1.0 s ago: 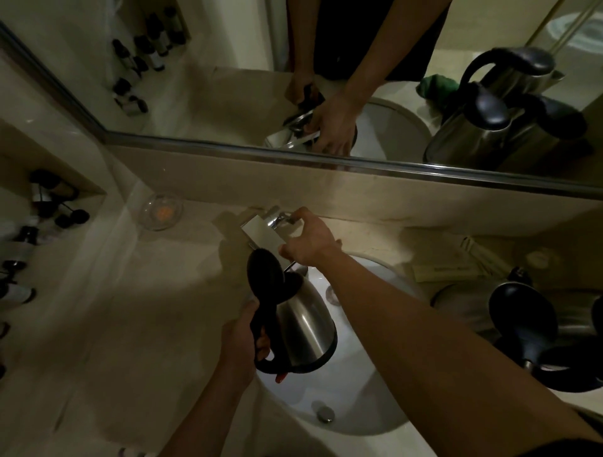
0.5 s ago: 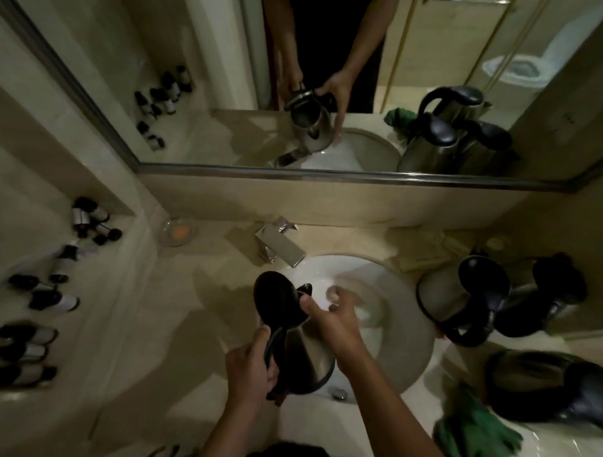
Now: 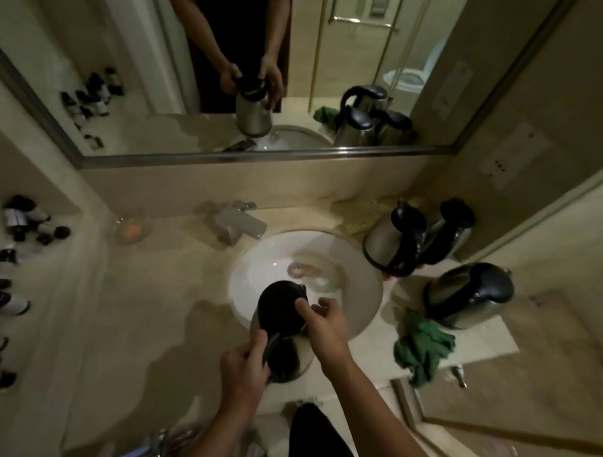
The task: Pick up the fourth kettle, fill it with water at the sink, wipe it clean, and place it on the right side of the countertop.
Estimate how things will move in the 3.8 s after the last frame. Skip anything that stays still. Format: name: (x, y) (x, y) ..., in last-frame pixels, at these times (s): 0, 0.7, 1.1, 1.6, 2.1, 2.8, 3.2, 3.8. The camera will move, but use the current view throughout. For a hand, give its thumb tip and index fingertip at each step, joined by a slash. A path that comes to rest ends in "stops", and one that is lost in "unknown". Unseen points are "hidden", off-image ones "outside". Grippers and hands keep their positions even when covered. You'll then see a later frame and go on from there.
steel kettle with black lid and handle: (284, 335) (285, 353) (283, 355) (245, 325) (117, 372) (68, 362) outside (70, 451)
green cleaning cloth: (423, 347) (423, 347) (320, 329) (287, 329) (239, 276) (212, 295) (197, 312) (191, 295)
left hand: (266, 332)/(265, 371) (265, 359)/(259, 396) (268, 353)/(261, 387) (226, 330)/(227, 380) (104, 348)/(144, 411) (28, 338)/(80, 410) outside outside
right hand: (295, 301)/(314, 301) (373, 369)/(379, 370) (311, 383)/(311, 356) (288, 358)/(280, 369) (215, 318)/(220, 232) (183, 359)/(201, 261) (163, 391)/(195, 277) (175, 334)/(166, 244)

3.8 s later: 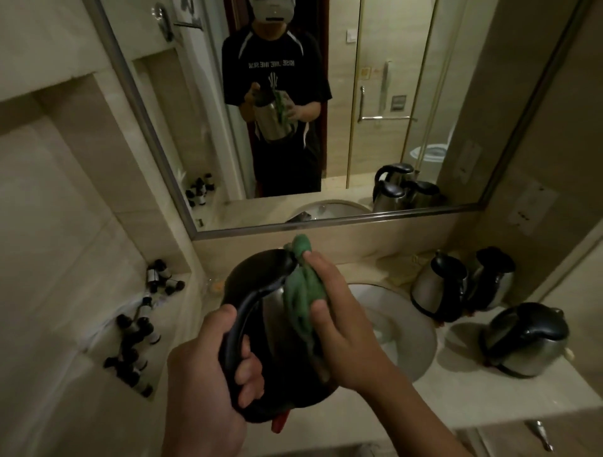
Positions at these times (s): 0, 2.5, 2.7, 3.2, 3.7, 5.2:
steel kettle with black lid and handle: (278, 335) (354, 323) (351, 310) (340, 300) (316, 282) (413, 328)
green cleaning cloth: (303, 292) (395, 258) (404, 272) (369, 253) (343, 268) (450, 314)
left hand: (228, 304)/(246, 351) (298, 270)/(289, 302) (287, 271)/(285, 305) (311, 271)/(318, 313) (295, 266)/(307, 297) (404, 316)/(401, 347)
right hand: (312, 293)/(301, 257) (386, 275)/(375, 279) (403, 261)/(379, 251) (363, 273)/(371, 223) (320, 319)/(322, 269) (446, 317)/(444, 300)

